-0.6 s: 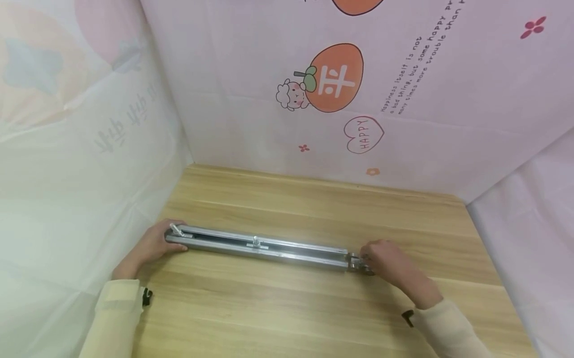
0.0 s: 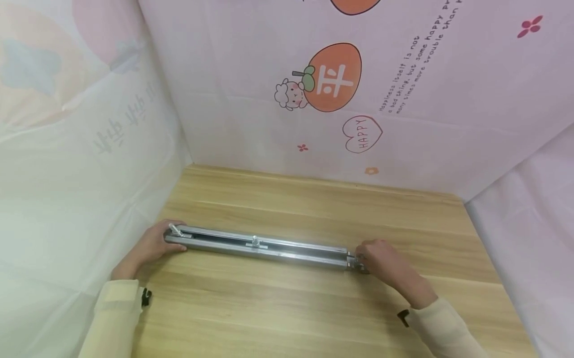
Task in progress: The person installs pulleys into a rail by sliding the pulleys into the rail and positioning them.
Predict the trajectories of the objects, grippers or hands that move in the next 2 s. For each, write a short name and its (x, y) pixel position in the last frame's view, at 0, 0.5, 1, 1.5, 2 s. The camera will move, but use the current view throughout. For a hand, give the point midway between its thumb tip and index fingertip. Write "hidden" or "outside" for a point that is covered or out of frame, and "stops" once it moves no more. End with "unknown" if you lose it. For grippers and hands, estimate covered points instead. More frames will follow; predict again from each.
metal four-wheel pulley: (356, 262) (353, 261) (347, 259) (336, 256) hidden
right hand: (366, 261) (359, 260) (353, 258) (347, 257) unknown

